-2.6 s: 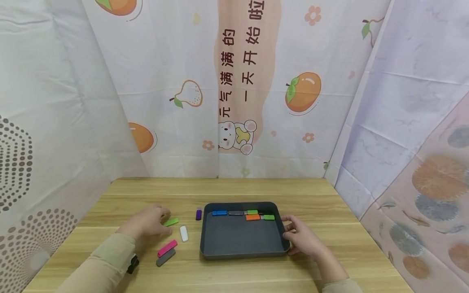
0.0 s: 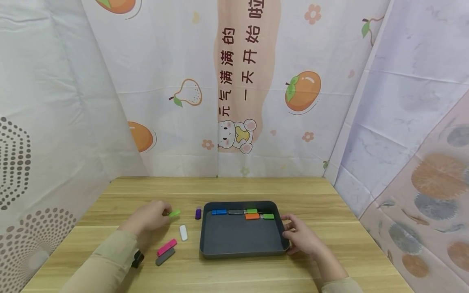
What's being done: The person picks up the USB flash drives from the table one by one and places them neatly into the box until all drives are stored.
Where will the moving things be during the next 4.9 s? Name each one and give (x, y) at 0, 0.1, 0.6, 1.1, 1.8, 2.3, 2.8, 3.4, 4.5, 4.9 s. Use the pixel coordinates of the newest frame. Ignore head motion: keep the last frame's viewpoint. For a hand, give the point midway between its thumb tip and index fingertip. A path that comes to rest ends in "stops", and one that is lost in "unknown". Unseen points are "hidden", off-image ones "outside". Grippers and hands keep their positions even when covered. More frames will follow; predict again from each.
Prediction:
green USB flash drive: (174, 214) (174, 212) (181, 204) (192, 200) (208, 197) (218, 198) (226, 200) (235, 204) (239, 214) (238, 217)
left hand: (166, 221) (167, 220) (175, 210) (185, 206) (202, 202) (213, 203) (221, 204) (228, 209) (232, 217) (230, 219)

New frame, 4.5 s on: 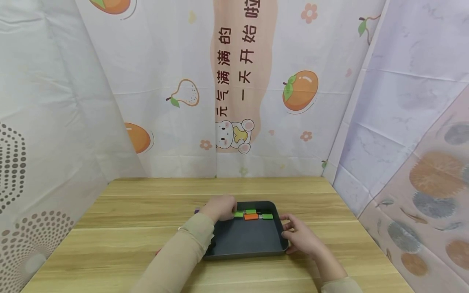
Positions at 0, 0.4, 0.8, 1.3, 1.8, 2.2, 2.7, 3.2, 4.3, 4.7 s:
left hand: (230, 217) (229, 220) (229, 220) (230, 221) (230, 220) (233, 214) (232, 206) (216, 204) (184, 217) (174, 226)

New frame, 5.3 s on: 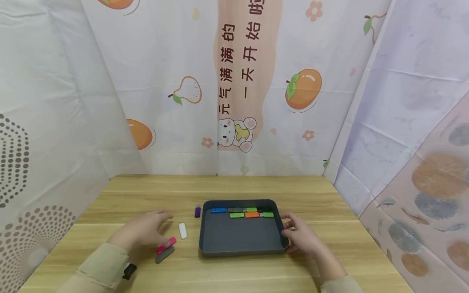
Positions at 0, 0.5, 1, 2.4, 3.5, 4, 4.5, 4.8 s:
pink USB flash drive: (166, 245) (165, 245) (163, 243) (163, 239) (187, 210) (202, 200) (212, 193) (216, 192)
left hand: (169, 233) (164, 238) (159, 244) (155, 246) (183, 218) (198, 206) (208, 199) (212, 198)

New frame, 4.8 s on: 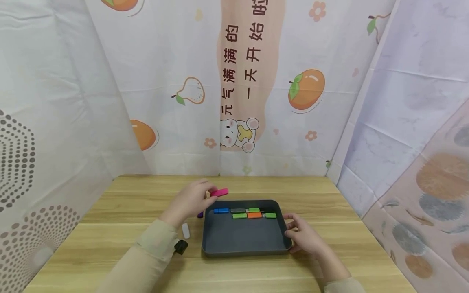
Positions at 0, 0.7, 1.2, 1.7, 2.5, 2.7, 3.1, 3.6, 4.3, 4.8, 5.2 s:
pink USB flash drive: (219, 193) (223, 200) (225, 206) (225, 211) (225, 216) stops
left hand: (215, 199) (218, 206) (219, 212) (218, 216) (217, 220) (218, 221) (218, 221) (220, 218) (213, 207) (203, 207) (195, 212)

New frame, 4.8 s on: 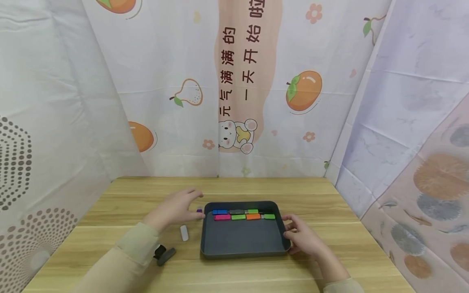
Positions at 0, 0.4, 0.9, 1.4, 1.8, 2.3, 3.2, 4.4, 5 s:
gray USB flash drive: (167, 256) (167, 256) (167, 256) (167, 256) (166, 257) (168, 253) (167, 246) (171, 238) (185, 222)
left hand: (201, 209) (193, 214) (184, 227) (176, 245) (167, 256) (163, 257) (160, 252) (163, 246) (177, 228)

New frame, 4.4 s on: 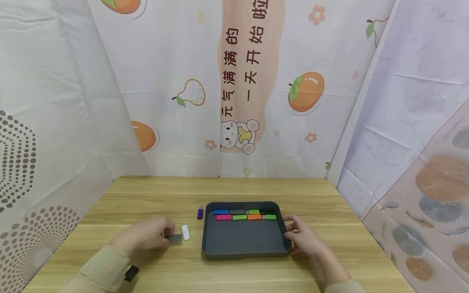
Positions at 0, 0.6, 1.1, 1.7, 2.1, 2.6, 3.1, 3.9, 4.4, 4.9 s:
gray USB flash drive: (173, 238) (186, 221) (200, 212) (216, 206) (225, 202) (237, 202) (248, 202) (264, 208) (268, 213) (268, 217)
left hand: (164, 246) (179, 227) (194, 219) (211, 211) (220, 208) (232, 206) (244, 206) (258, 212) (261, 217) (261, 222)

